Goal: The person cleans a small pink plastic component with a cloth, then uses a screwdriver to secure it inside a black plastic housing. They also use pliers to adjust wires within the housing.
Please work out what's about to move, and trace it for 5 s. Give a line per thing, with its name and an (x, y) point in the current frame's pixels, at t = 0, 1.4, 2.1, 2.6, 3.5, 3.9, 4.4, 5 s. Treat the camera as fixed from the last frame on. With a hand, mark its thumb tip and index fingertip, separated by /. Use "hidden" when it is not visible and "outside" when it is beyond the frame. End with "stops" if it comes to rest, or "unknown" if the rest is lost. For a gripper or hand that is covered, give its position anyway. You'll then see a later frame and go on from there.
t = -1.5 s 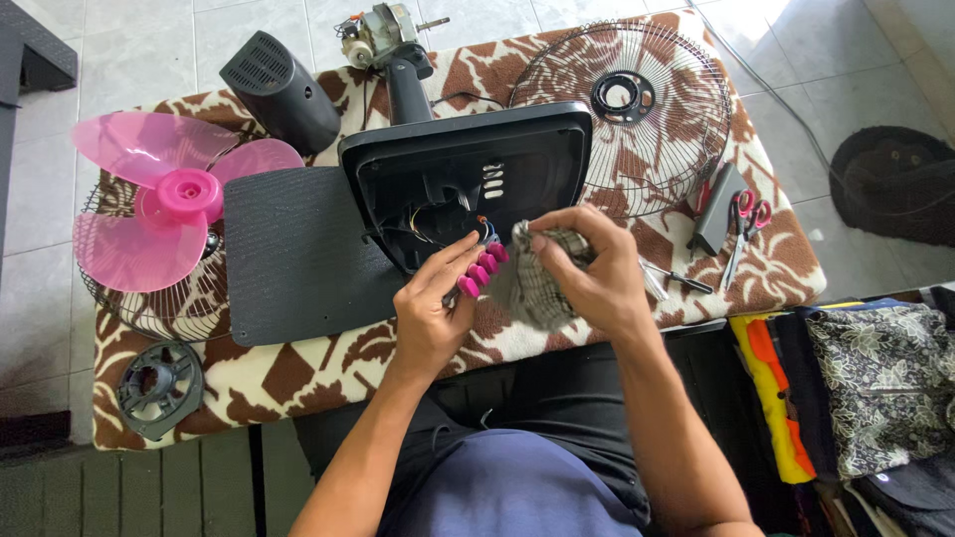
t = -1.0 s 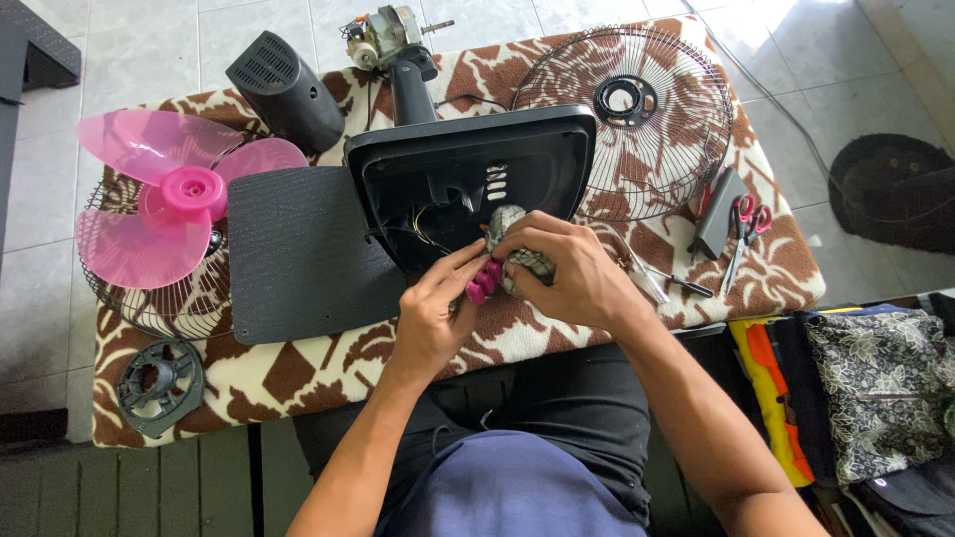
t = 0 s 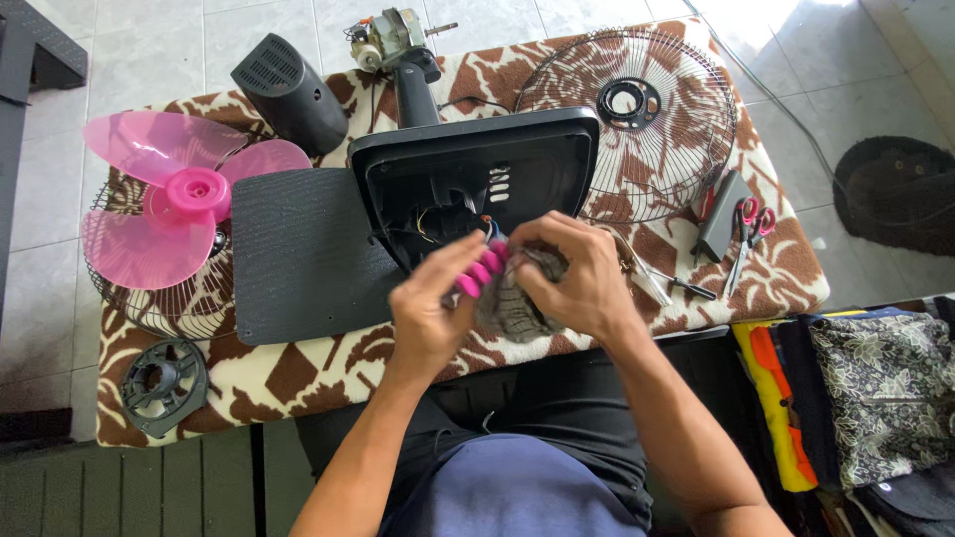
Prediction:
pink push-button switch assembly: (482, 268) (459, 244) (466, 250) (461, 246) (458, 251) (461, 249) (468, 248) (495, 308)
grey checked cloth: (518, 294) (496, 276) (502, 282) (495, 284) (493, 278) (496, 265) (500, 274) (560, 281)
left hand: (483, 271)/(487, 245) (474, 253)/(460, 221) (474, 257)/(465, 223) (464, 254)/(462, 220) (467, 255)/(459, 222) (468, 253)/(460, 220) (469, 257)/(462, 220) (481, 324)/(501, 287)
right hand: (525, 265)/(517, 244) (492, 249)/(497, 239) (500, 239)/(493, 222) (492, 234)/(491, 216) (488, 234)/(483, 216) (490, 244)/(484, 224) (494, 251)/(488, 231) (602, 247)/(609, 229)

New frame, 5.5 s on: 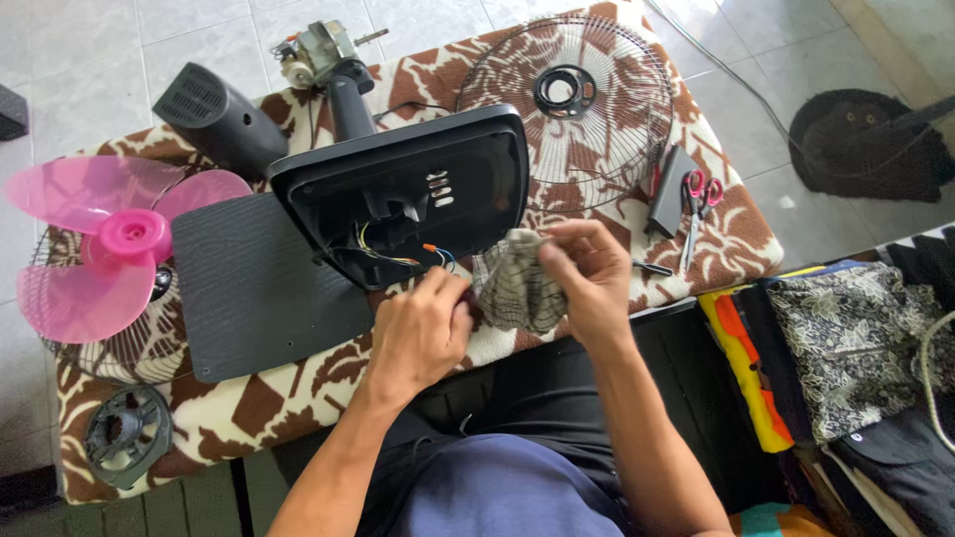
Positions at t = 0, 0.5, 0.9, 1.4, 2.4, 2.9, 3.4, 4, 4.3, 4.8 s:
pink push-button switch assembly: (451, 320) (454, 321) (454, 321) (454, 321) (454, 321) (463, 297) (411, 277) (420, 284) (408, 277) (421, 279)
grey checked cloth: (519, 283) (497, 266) (490, 272) (485, 278) (508, 302) (529, 306) (466, 314) (456, 330) (451, 331) (458, 316)
slim clear-handled screwdriver: hidden (598, 262) (608, 258) (510, 263) (553, 307) (590, 326) (478, 306) (457, 303) (444, 302) (450, 294)
left hand: (465, 305)/(466, 282) (465, 242)/(475, 258) (448, 242)/(459, 235) (459, 253)/(464, 235) (423, 348)/(429, 286) (461, 321)/(461, 285) (384, 288)/(390, 252) (427, 289)/(428, 259) (407, 280)/(413, 255) (422, 286)/(428, 261)
right hand: (545, 249)/(550, 237) (587, 266)/(601, 257) (609, 268)/(612, 246) (528, 275)/(512, 256) (547, 264)/(550, 254) (572, 280)/(575, 267) (479, 314)/(473, 299) (465, 295)/(464, 298) (463, 303)/(462, 301) (460, 294)/(462, 293)

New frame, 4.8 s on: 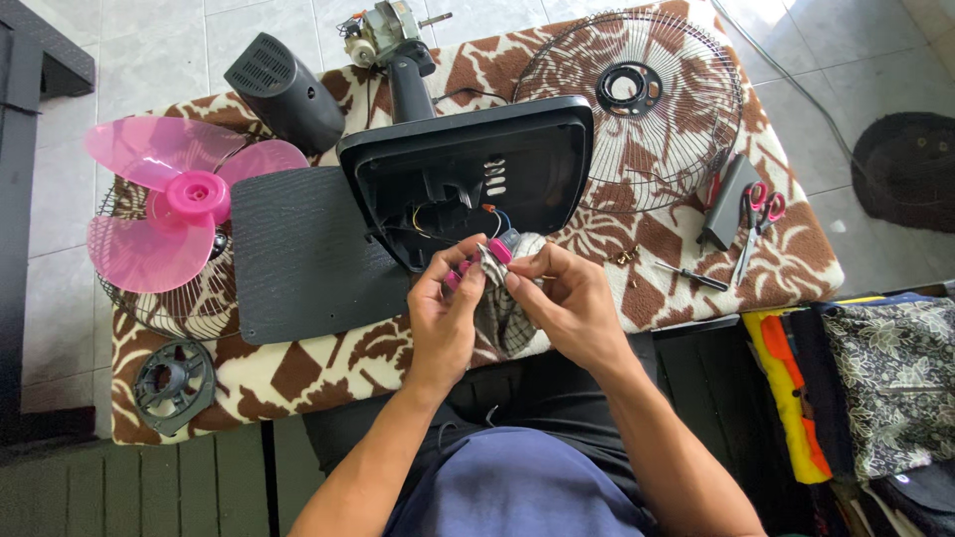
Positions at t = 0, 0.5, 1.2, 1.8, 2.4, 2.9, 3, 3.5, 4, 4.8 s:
pink push-button switch assembly: (477, 263) (479, 243) (485, 246) (469, 237) stops
grey checked cloth: (509, 303) (523, 288) (517, 284) (515, 282) (527, 281) (514, 271) (520, 275) (502, 289) stops
left hand: (477, 269)/(484, 245) (459, 253)/(474, 222) (471, 259)/(481, 231) (451, 247)/(461, 218) (449, 245)/(463, 217) (453, 244)/(468, 219) (439, 242)/(459, 219) (449, 247)/(470, 224) (441, 239)/(461, 213) (445, 241)/(467, 216)

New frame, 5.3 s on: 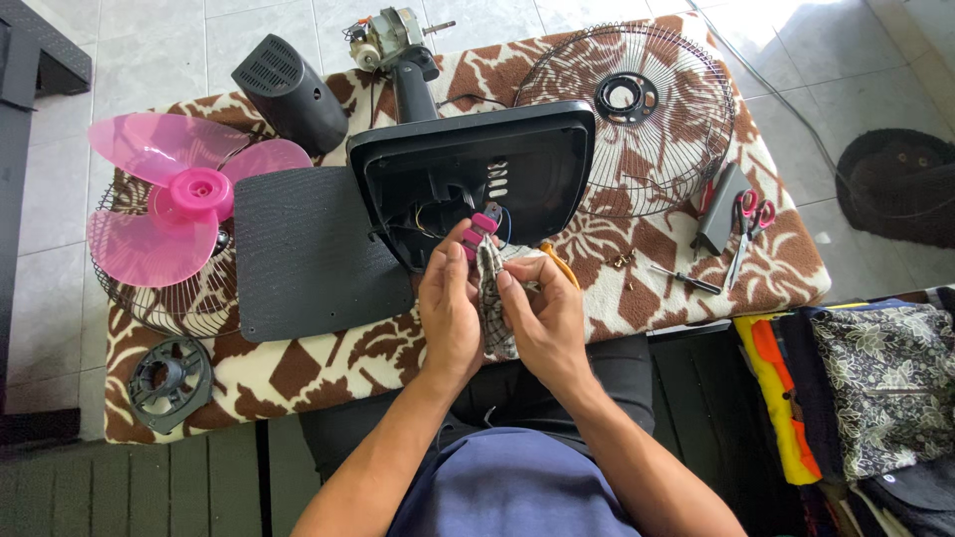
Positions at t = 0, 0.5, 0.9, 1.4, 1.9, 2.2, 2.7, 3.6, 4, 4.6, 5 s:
pink push-button switch assembly: (475, 237) (465, 238) (468, 242) (480, 247) (462, 240) (475, 244) (474, 241) (473, 279) (473, 282) (474, 287) (476, 291)
grey checked cloth: (500, 294) (510, 275) (519, 271) (499, 298) (514, 288) (499, 290) (493, 301) (533, 298) (543, 288) (553, 279) (542, 293)
left hand: (452, 243)/(474, 219) (438, 245)/(463, 223) (447, 249)/(468, 229) (459, 258)/(478, 235) (435, 247)/(458, 225) (451, 253)/(473, 233) (450, 252)/(471, 232) (499, 274)/(486, 256) (504, 291)/(490, 264) (500, 301)/(489, 269) (495, 308)/(498, 276)
right hand: (503, 278)/(504, 278) (511, 275)/(513, 271) (510, 270)/(510, 261) (507, 258)/(510, 264) (539, 271)/(544, 279) (513, 262)/(516, 265) (502, 279)/(506, 284) (553, 275)/(544, 266) (555, 275)/(544, 261) (569, 278)/(554, 264) (545, 296)/(530, 281)

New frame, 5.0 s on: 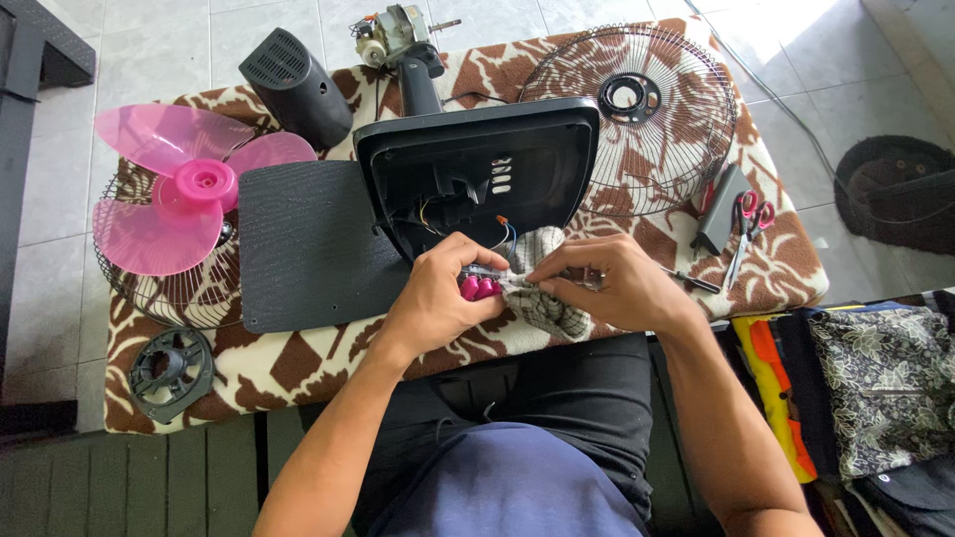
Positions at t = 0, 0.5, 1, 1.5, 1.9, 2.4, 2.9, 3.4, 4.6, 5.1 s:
slim clear-handled screwdriver: hidden hidden hidden (549, 273) (571, 266) (567, 276) hidden hidden (557, 270) (550, 270)
left hand: (497, 302)/(501, 270) (510, 308)/(502, 276) (515, 313)/(500, 264) (500, 324)/(495, 275) (504, 309)/(496, 242) (499, 312)/(504, 257) (509, 313)/(507, 251) (487, 285)/(509, 234) (492, 261)/(507, 250) (493, 257)/(504, 257)
right hand: (548, 290)/(533, 276) (568, 288)/(551, 274) (549, 288)/(537, 274) (533, 290)/(515, 279) (553, 282)/(535, 268) (547, 292)/(530, 280) (563, 286)/(553, 275) (546, 282)/(546, 269) (525, 279)/(531, 267) (521, 277)/(528, 269)

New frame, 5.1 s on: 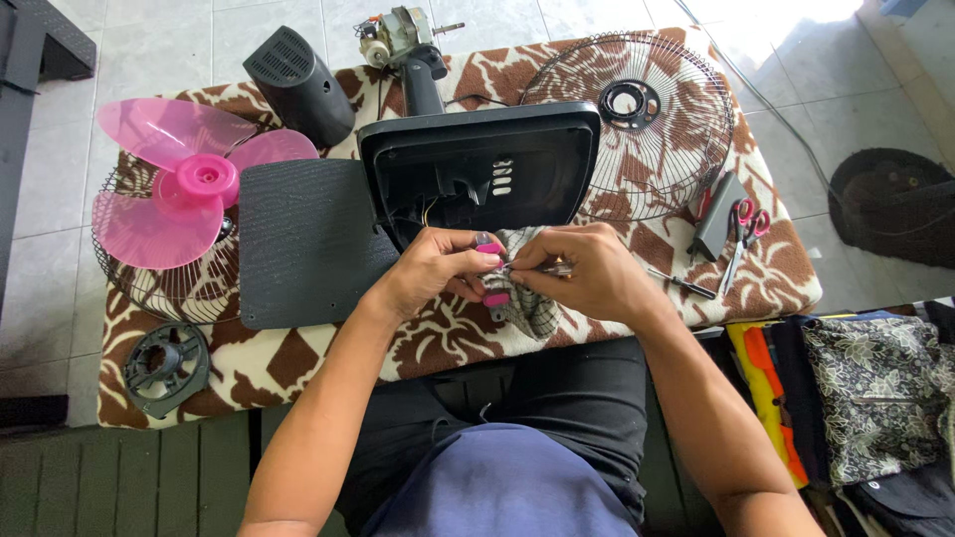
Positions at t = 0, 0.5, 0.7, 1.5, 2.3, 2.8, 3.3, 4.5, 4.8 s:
pink push-button switch assembly: (492, 273) (491, 272) (481, 268) (475, 259) (443, 257) (447, 254) (446, 253) (463, 269) (461, 266)
grey checked cloth: (527, 286) (527, 284) (548, 268) (510, 313) (497, 292) stops
slim clear-handled screwdriver: (549, 270) (549, 267) (586, 261) hidden (556, 271) hidden hidden hidden hidden
left hand: (492, 256)/(503, 257) (491, 252)/(503, 257) (476, 247)/(494, 238) (472, 246)/(484, 221) (475, 242)/(480, 248) (485, 247)/(488, 253) (489, 245)/(488, 262) (496, 260)/(495, 259) (495, 247)/(495, 263)
right hand: (521, 277)/(528, 269) (530, 275)/(534, 265) (560, 260)/(563, 252) (527, 287)/(531, 288) (537, 283)/(529, 265) (524, 268)/(509, 251) (530, 268)/(510, 258) (521, 271)/(519, 235) (518, 258)/(506, 247)

